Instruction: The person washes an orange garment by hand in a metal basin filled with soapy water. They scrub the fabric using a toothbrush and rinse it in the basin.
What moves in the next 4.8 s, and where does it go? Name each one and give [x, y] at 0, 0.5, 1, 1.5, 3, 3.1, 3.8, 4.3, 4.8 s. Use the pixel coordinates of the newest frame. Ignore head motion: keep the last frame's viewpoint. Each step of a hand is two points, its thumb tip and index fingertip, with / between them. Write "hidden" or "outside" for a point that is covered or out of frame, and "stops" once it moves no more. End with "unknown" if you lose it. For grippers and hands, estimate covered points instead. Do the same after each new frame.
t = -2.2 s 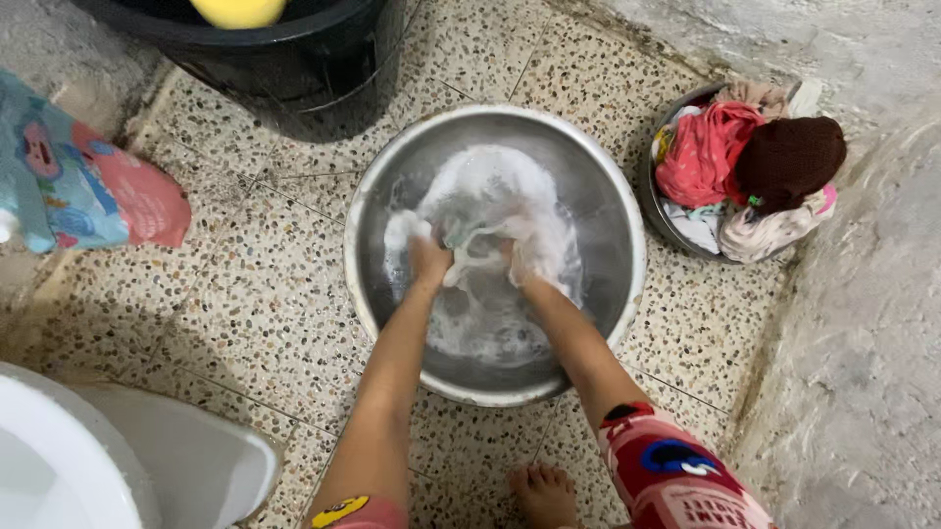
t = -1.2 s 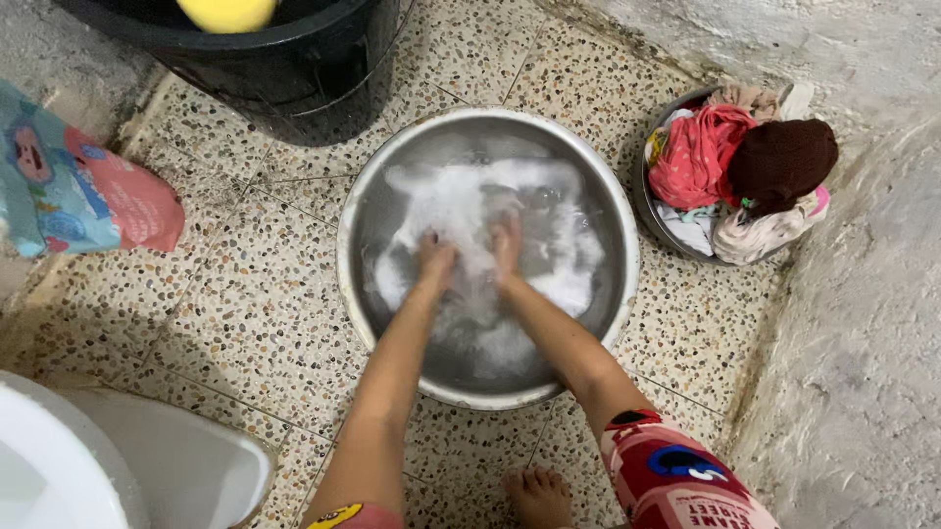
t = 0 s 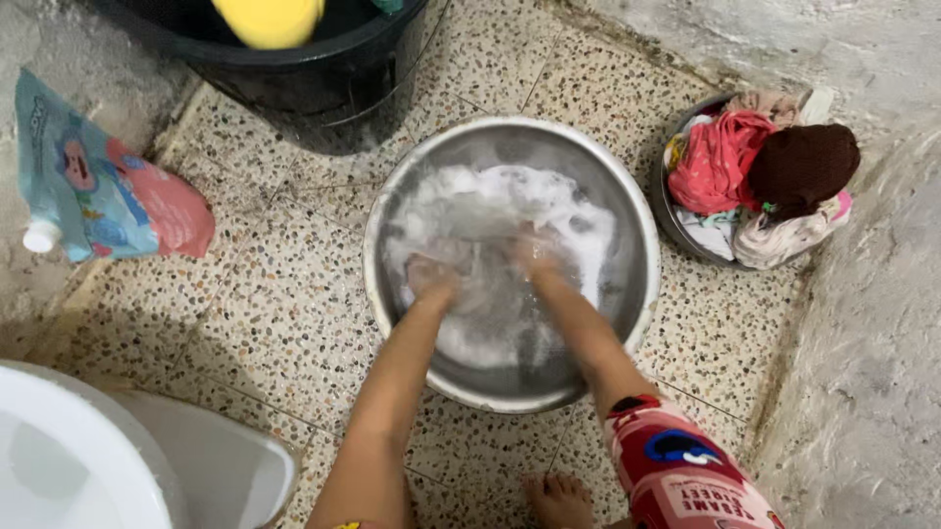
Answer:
small pale green cloth: [493, 228] [475, 198] [485, 231] [477, 236] [482, 208] [479, 205] [657, 192] [834, 178] hidden
left hand: [455, 265]/[442, 251] [433, 216]/[443, 214] [431, 236]/[434, 230] [461, 253]/[459, 235] [424, 233]/[436, 235] [425, 233]/[438, 235] [441, 238]/[454, 245] [456, 245]/[461, 251] [377, 338]/[376, 334]
right hand: [504, 244]/[506, 235] [486, 195]/[481, 183] [472, 237]/[477, 236] [482, 245]/[485, 234] [500, 183]/[475, 181] [496, 182]/[473, 180] [754, 133]/[769, 128] [748, 143]/[806, 101] [381, 275]/[338, 247]

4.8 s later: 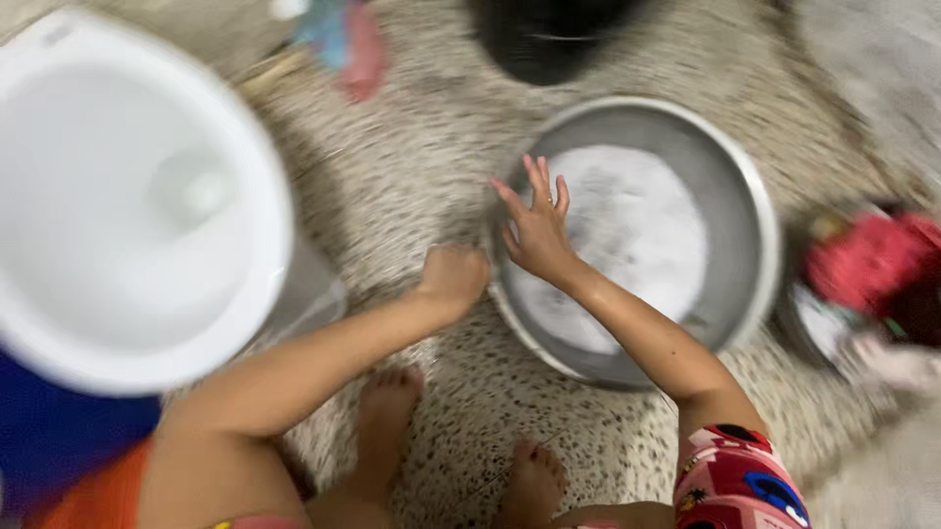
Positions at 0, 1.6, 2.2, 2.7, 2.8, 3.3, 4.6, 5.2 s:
orange garment: [96, 497] [402, 303] [501, 268] [513, 296] [520, 291] [504, 271] [527, 321] [514, 295]
left hand: [466, 280]/[467, 277] [532, 82]/[547, 52] [586, 218]/[616, 195] [576, 234]/[579, 207] [562, 255]/[567, 221] [537, 288]/[542, 253] [539, 218]/[547, 208] [515, 211]/[506, 207]
right hand: [509, 225]/[496, 182] [483, 254]/[493, 216] [572, 265]/[591, 250] [552, 249]/[569, 228] [564, 233]/[582, 214] [546, 238]/[556, 214] [554, 244]/[571, 226] [546, 196]/[567, 170]

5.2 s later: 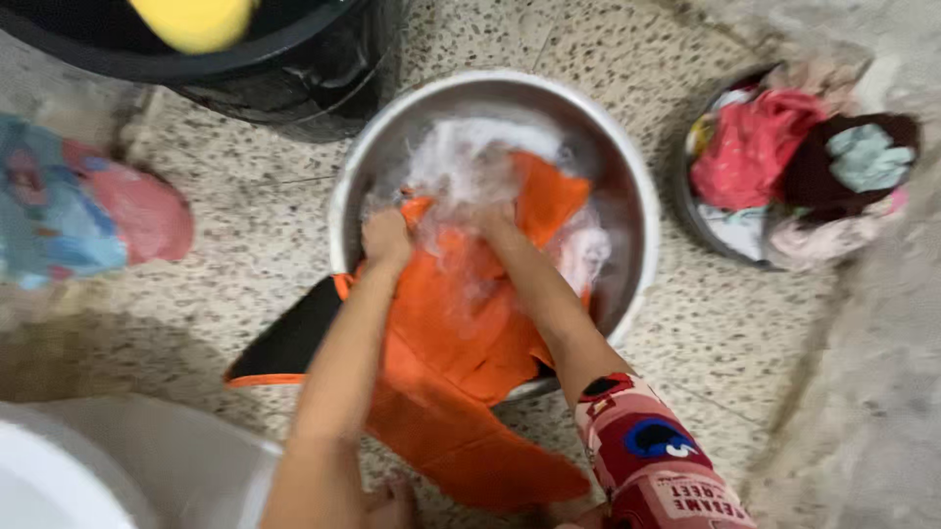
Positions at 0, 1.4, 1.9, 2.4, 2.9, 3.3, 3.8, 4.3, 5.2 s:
orange garment: [456, 323] [435, 330] [463, 326] [500, 296] [516, 288] [507, 293] [509, 275] [496, 258] [449, 351]
left hand: [419, 222]/[411, 219] [328, 232]/[369, 217] [359, 234]/[337, 187] [433, 261]/[437, 210] [454, 252]/[448, 209] [442, 238]/[446, 205] [455, 233]/[444, 201] [420, 196]/[409, 162] [349, 372]/[305, 311]
right hand: [437, 197]/[444, 155] [474, 174]/[488, 153] [555, 182]/[565, 174] [459, 264]/[476, 237] [478, 240]/[467, 223] [478, 264]/[455, 243] [460, 176]/[459, 142] [530, 190]/[528, 156] [488, 408]/[525, 363]

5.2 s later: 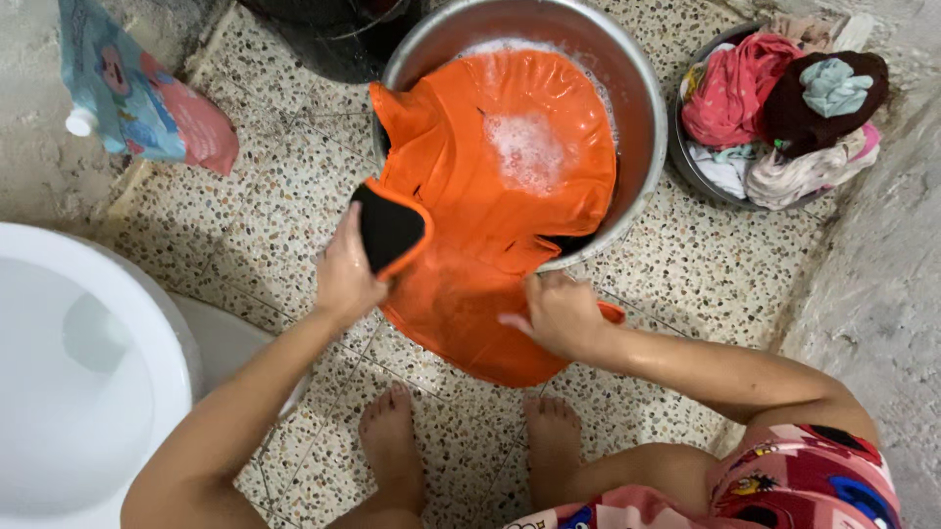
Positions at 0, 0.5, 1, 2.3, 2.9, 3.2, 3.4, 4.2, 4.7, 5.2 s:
orange garment: [493, 213] [483, 203] [551, 151] [553, 126] [499, 127] stops
left hand: [386, 267]/[356, 203] [346, 143]/[354, 119] [473, 190]/[497, 138] [489, 210]/[479, 195] [420, 441]/[414, 424] outside outside unknown
right hand: [509, 311]/[543, 273] [530, 296]/[542, 257] [585, 183]/[595, 156] [522, 236]/[517, 216] [535, 402]/[526, 352] [456, 482]/[430, 439] [394, 507]/[365, 472] outside outside outside

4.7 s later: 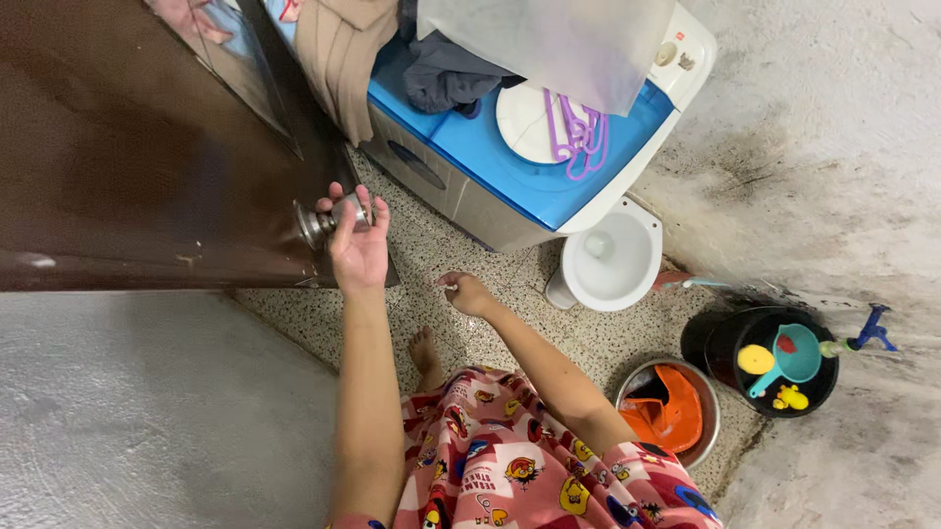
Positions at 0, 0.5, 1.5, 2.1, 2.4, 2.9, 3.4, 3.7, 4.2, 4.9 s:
orange garment: [669, 411] [669, 411] [669, 411] [669, 411] [669, 411] [669, 411] [669, 411] [669, 411] [669, 411] [650, 418]
white and green toothbrush: hidden hidden hidden [445, 216] [433, 217] [406, 257] [545, 354] [592, 406] [619, 441] [619, 427]
dark brown door: [154, 169] [167, 145] [211, 356] [211, 356] [211, 356] [211, 356] [211, 356] [211, 356] hidden hidden
small pink soap piece: [448, 285] [457, 270] [422, 274] [437, 270] [432, 279] [419, 299] [513, 361] [533, 398] [596, 412] hidden
left hand: [344, 209]/[326, 207] [336, 203]/[312, 199] [426, 276]/[424, 268] [442, 277]/[438, 270] [443, 285]/[433, 276] [441, 295]/[429, 297] [515, 366]/[514, 360] [535, 399]/[537, 395] [599, 420]/[598, 407] [619, 400]/[621, 394]
right hand: [451, 295]/[440, 284] [456, 277]/[448, 267] [430, 280]/[431, 276] [445, 240]/[445, 226] [435, 236]/[432, 227] [416, 268]/[416, 266] [541, 350]/[540, 349] [592, 392]/[592, 398] [615, 449]/[619, 438] [616, 437]/[618, 436]

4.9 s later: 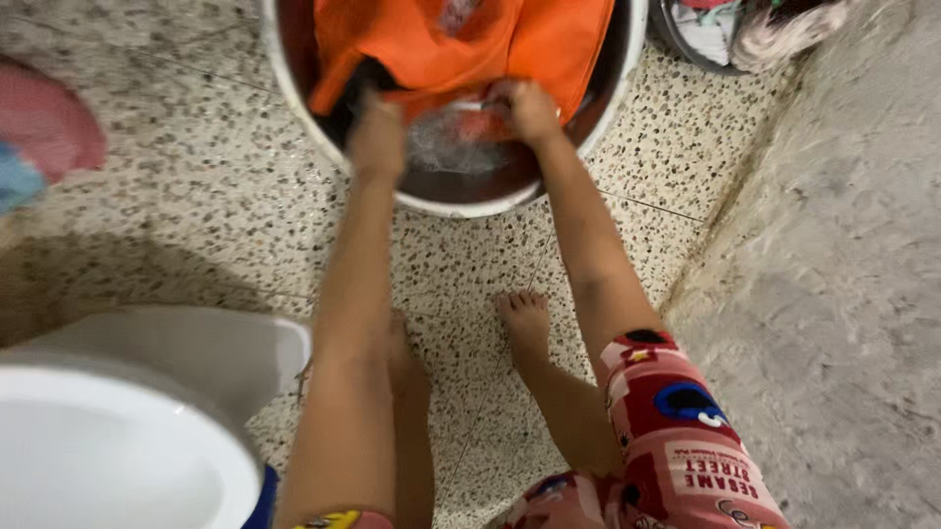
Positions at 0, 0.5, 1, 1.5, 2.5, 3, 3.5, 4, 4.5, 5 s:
orange garment: [456, 51] [486, 53] [520, 90] [504, 126] [380, 87] [388, 100] [394, 112] [435, 214] [488, 214] [500, 199]
white and green toothbrush: [470, 106] [482, 141] [551, 106] [522, 175] [445, 183] [471, 188] [473, 167] [461, 182] [539, 161] [496, 196]
left hand: [403, 106]/[389, 83] [426, 154]/[421, 142] [456, 146]/[409, 49] [427, 136]/[424, 100] [408, 154]/[445, 107] [409, 198]/[412, 181] [411, 202]/[414, 171] [412, 230]/[428, 181] [484, 226]/[490, 167] [494, 215]/[502, 145]
right hand: [492, 112]/[492, 103] [497, 143]/[492, 131] [564, 124]/[582, 92] [542, 185]/[533, 166] [455, 178]/[447, 130] [489, 173]/[477, 157] [486, 162]/[484, 163] [496, 206]/[480, 184] [559, 213]/[542, 197] [543, 200]/[538, 187]

